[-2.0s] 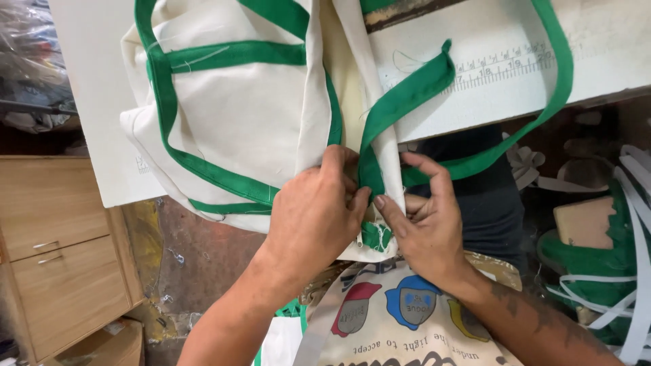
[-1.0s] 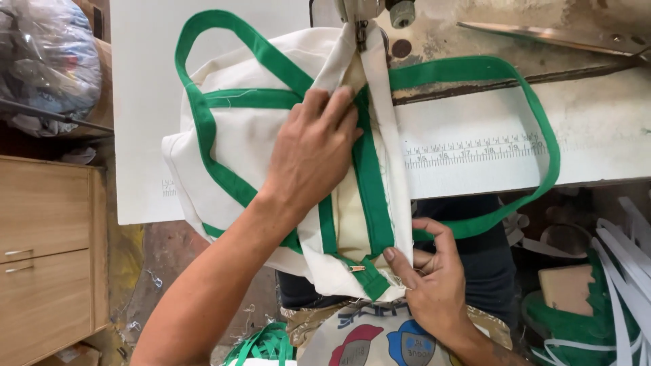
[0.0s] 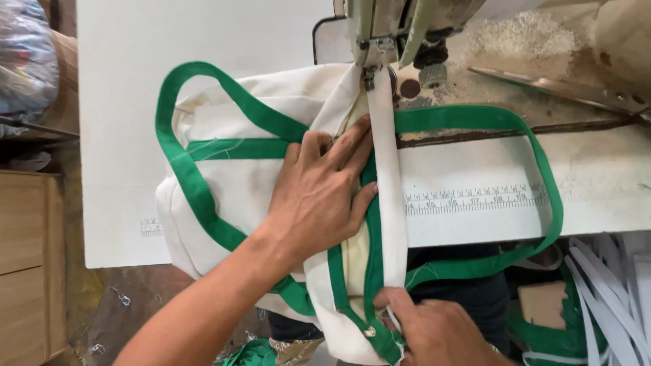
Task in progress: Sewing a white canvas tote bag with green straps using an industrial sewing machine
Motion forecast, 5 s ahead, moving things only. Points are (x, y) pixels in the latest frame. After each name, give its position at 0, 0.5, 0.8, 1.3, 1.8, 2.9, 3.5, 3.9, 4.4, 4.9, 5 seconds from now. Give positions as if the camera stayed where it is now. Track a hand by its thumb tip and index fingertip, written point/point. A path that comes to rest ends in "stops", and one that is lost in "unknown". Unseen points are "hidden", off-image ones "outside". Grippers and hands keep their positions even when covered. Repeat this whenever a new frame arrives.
white canvas tote bag with green straps: (287, 198) (291, 198) (292, 195) (291, 192) (288, 188) (287, 189) (288, 187) (289, 186) (288, 185) (289, 172) (289, 172)
left hand: (377, 188)/(374, 129) (387, 187)/(372, 127) (383, 188)/(373, 126) (385, 186)/(373, 125) (390, 184)/(370, 124) (372, 164)/(364, 128) (376, 170)/(371, 125) (374, 175)/(372, 124) (374, 172)/(372, 127) (371, 148)/(370, 99) (372, 148)/(370, 98)
right hand: (373, 359)/(376, 300) (540, 158)/(535, 133) (408, 235)/(427, 247) (399, 253)/(414, 251) (383, 184)/(373, 118) (389, 202)/(392, 216) (382, 180)/(379, 113) (384, 190)/(376, 120) (385, 191)/(375, 118) (386, 168)/(373, 91) (386, 166)/(373, 91)

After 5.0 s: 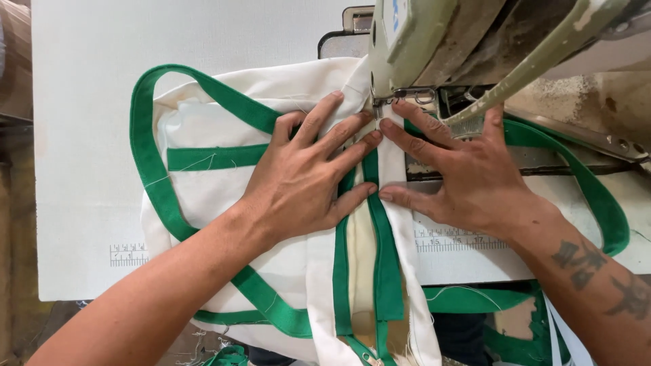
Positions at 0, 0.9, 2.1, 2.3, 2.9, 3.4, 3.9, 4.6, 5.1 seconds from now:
white canvas tote bag with green straps: (285, 203) (288, 205) (302, 197) (300, 193) (297, 194) (293, 198) (290, 204) (286, 197) (285, 199)
left hand: (378, 185)/(379, 130) (385, 204)/(378, 147) (386, 195)/(385, 143) outside/(394, 312) (388, 305)/(399, 261) (365, 309)/(388, 278) (369, 309)/(381, 276) (367, 320)/(385, 291) (395, 246)/(387, 200)
right hand: (388, 199)/(381, 121) (387, 205)/(382, 147) unknown

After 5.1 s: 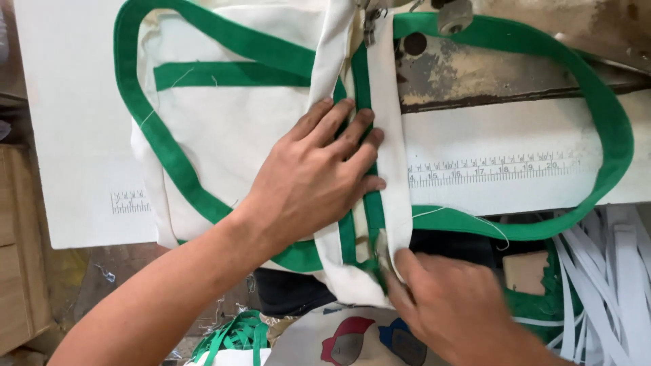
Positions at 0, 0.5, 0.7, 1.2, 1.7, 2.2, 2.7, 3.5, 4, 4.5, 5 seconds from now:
white canvas tote bag with green straps: (273, 142) (271, 141) (275, 139) (273, 137) (270, 125) (267, 107) (271, 105) (264, 119) (272, 122) (280, 115) (276, 115)
left hand: (386, 184)/(376, 135) (385, 183)/(377, 132) (382, 183)/(378, 132) (379, 183)/(377, 134) (375, 171)/(371, 127) (371, 145)/(371, 92) (416, 226)/(376, 193) (204, 237)/(272, 198) (370, 208)/(379, 166) (380, 210)/(365, 171) (378, 231)/(378, 171)
right hand: (392, 278)/(413, 282) (389, 164)/(372, 91) (385, 173)/(376, 88) (399, 79)/(372, 78) (381, 152)/(368, 77) (376, 124)/(367, 52) (424, 129)/(433, 90) (388, 219)/(417, 242) (401, 228)/(410, 245) (393, 234)/(392, 215) (475, 161)/(486, 139)

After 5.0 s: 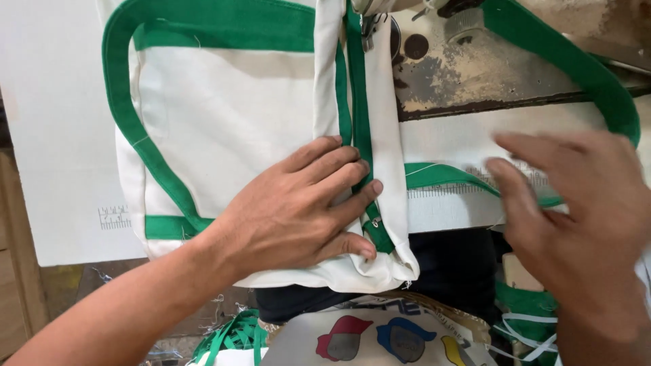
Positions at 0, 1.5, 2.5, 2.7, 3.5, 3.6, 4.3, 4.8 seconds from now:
white canvas tote bag with green straps: (264, 130) (267, 134) (264, 133) (266, 135) (258, 105) (255, 91) (254, 52) (261, 52)
left hand: (376, 253)/(375, 185) (381, 244)/(382, 172) (377, 244)/(380, 171) (375, 216)/(377, 162) (359, 180)/(376, 126) (354, 166)/(373, 116) (337, 201)/(354, 159) (388, 145)/(373, 110)
right hand: (476, 173)/(489, 150) (409, 58)/(442, 69) (385, 163)/(363, 116) (389, 177)/(369, 116) (386, 157)/(369, 96) (383, 148)/(366, 86) (386, 114)/(366, 69) (388, 144)/(389, 126)

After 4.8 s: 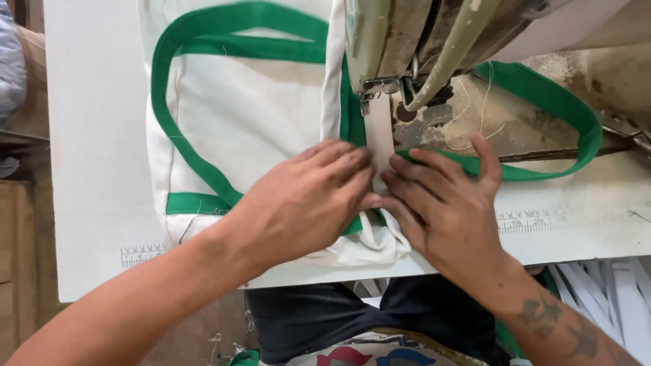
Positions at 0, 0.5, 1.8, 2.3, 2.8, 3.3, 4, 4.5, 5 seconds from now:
white canvas tote bag with green straps: (277, 122) (272, 131) (271, 132) (272, 134) (271, 133) (272, 132) (272, 133) (269, 133) (266, 132)
left hand: (382, 201)/(369, 170) (374, 230)/(365, 190) (378, 269)/(366, 198) (376, 268)/(368, 188) (378, 275)/(373, 187) (383, 267)/(359, 178) (375, 274)/(363, 190) (367, 261)/(367, 172) (364, 260)/(369, 173)
right hand: (383, 197)/(383, 181) (396, 226)/(398, 216) (386, 202)/(376, 167) (388, 169)/(369, 158) (379, 163)/(378, 144) (382, 204)/(395, 205) (386, 206)/(375, 182) (376, 205)/(372, 166) (377, 205)/(369, 168)

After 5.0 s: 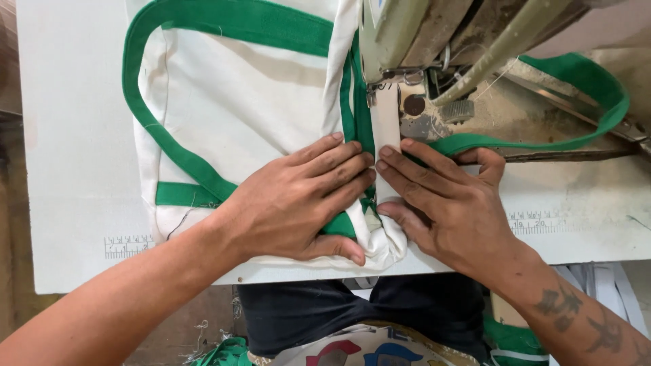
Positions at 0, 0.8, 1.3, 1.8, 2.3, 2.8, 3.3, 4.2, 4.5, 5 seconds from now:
white canvas tote bag with green straps: (267, 122) (255, 72) (253, 59) (263, 53) (262, 73) (234, 70) (247, 50) (263, 42) (240, 126) (252, 82)
left hand: (367, 263)/(375, 171) (356, 197)/(368, 122) (354, 186)/(369, 116) (349, 182)/(359, 119) (343, 199)/(336, 198) (336, 236)/(324, 226) (338, 221)/(259, 209) (348, 150)/(329, 141) (358, 298)/(353, 286) (329, 176)/(335, 171)
right hand: (380, 204)/(375, 165) (385, 154)/(369, 113) outside unknown

